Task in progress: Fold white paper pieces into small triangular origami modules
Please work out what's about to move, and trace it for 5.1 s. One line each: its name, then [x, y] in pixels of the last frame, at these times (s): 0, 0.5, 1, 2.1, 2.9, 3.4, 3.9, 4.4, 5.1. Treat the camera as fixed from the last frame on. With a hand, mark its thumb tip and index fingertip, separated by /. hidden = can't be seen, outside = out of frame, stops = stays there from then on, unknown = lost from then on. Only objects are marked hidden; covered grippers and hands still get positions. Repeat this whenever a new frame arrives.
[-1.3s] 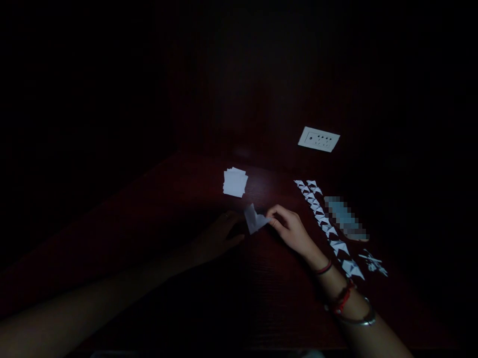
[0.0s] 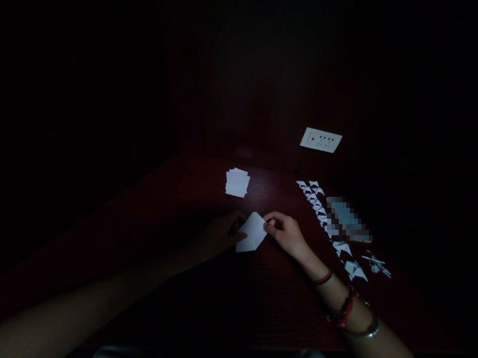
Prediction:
white creased origami paper: [252, 232] [255, 232] [250, 238] [250, 241] [253, 235] [254, 241] [254, 243] stops
left hand: [247, 233]/[246, 223] [246, 230]/[247, 230] [244, 235]/[244, 234] [249, 236]/[242, 238] [245, 245]/[248, 231] [241, 243]/[250, 242] [242, 242]/[250, 234] [243, 243]/[251, 232] [244, 244]/[255, 232]
right hand: [264, 225]/[261, 223] [266, 223]/[266, 220] [263, 224]/[264, 218] [254, 242]/[253, 219] [262, 233]/[260, 216] [261, 233]/[254, 221] [263, 235]/[256, 230] [259, 232]/[257, 234] [260, 241]/[257, 228]

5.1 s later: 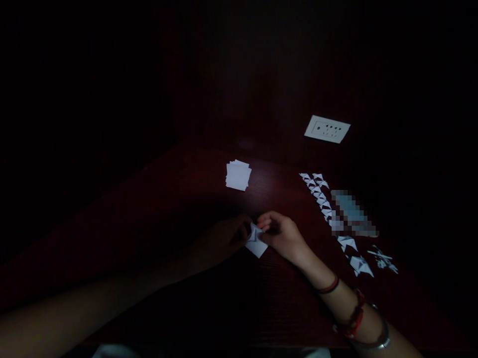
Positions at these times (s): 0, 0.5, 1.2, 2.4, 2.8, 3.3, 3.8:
white creased origami paper: [257, 241] [258, 244] [257, 245] [252, 231] [250, 224] [255, 222] [251, 225]
left hand: [244, 241]/[255, 227] [247, 240]/[255, 236] [253, 235]/[251, 239] [245, 227]/[243, 223] [241, 220]/[248, 223] [251, 228]/[253, 224] [248, 224]/[251, 225]
right hand: [262, 237]/[258, 223] [262, 235]/[257, 219] [258, 237]/[254, 224] [265, 224]/[255, 226] [261, 227]/[251, 225] [258, 228]/[253, 225] [259, 224]/[253, 226]

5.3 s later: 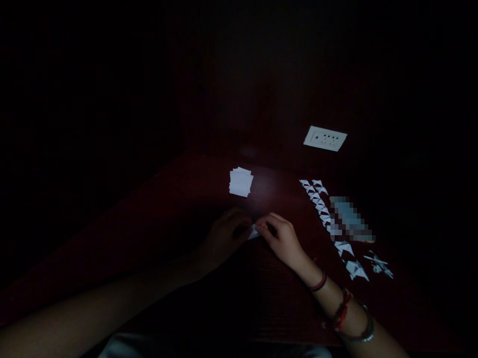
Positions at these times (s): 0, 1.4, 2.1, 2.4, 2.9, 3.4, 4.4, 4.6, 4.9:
white creased origami paper: [254, 232] [252, 237] [251, 237] [252, 242] [254, 242] [252, 243] [247, 246] stops
left hand: [251, 228]/[253, 226] [251, 232]/[248, 221] [250, 231]/[250, 224] [251, 233]/[249, 234] [250, 232]/[251, 234] [248, 231]/[248, 233] [231, 247]/[246, 250] stops
right hand: [259, 227]/[255, 229] [256, 228]/[256, 235] [257, 233]/[257, 237] [259, 232]/[257, 236] [258, 231]/[255, 235] [259, 234]/[256, 235] [259, 249]/[248, 249] stops

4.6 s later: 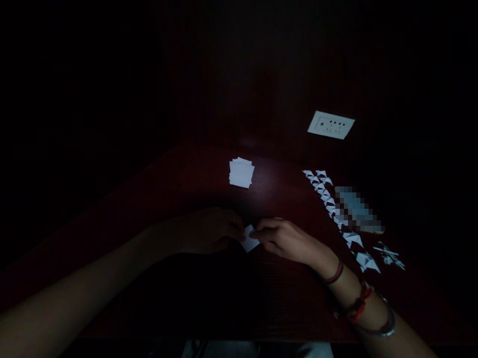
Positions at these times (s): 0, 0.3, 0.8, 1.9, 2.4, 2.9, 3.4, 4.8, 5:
left hand: [230, 239]/[249, 242] [230, 240]/[250, 243] [231, 239]/[249, 243] [232, 236]/[254, 239] [233, 236]/[254, 238] [237, 234]/[254, 235] [239, 235]/[256, 234] [242, 245]/[256, 234] [242, 244]/[257, 233]
right hand: [264, 241]/[250, 240] [264, 242]/[248, 241] [265, 241]/[252, 243] [266, 244]/[252, 237] [267, 241]/[256, 234] [268, 239]/[258, 235] [261, 225]/[259, 230] stops

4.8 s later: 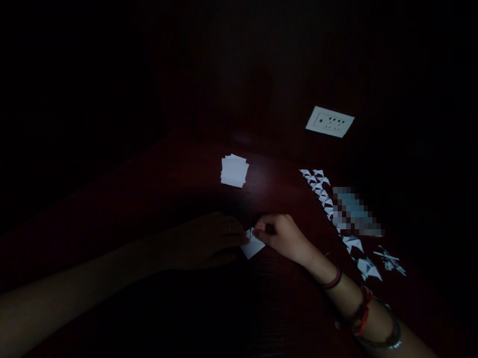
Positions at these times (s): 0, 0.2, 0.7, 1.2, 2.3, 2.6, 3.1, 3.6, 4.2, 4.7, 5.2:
left hand: [234, 257]/[251, 244] [234, 257]/[252, 243] [234, 254]/[254, 242] [235, 252]/[252, 241] [224, 241]/[246, 239] [221, 239]/[247, 238] [219, 238]/[249, 240] stops
right hand: [257, 232]/[255, 237] [258, 231]/[256, 235] [259, 229]/[254, 231] [262, 234]/[249, 235] [265, 245]/[252, 245] [264, 244]/[256, 249] [271, 245]/[258, 249] [269, 244]/[251, 244] [272, 244]/[258, 247] [269, 247]/[247, 245] [270, 249]/[251, 249]

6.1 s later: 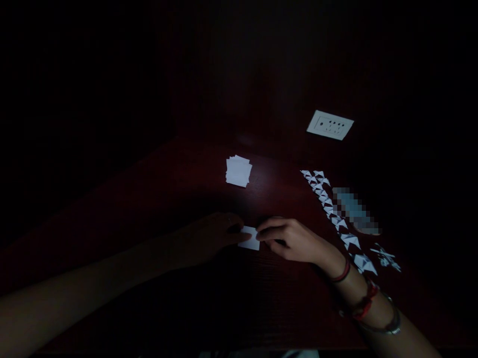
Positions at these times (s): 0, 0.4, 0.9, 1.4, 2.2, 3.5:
right hand: [271, 242]/[256, 243] [271, 242]/[258, 243] [268, 245]/[251, 241] [269, 246]/[252, 245] [260, 230]/[258, 231] [265, 241]/[258, 247]

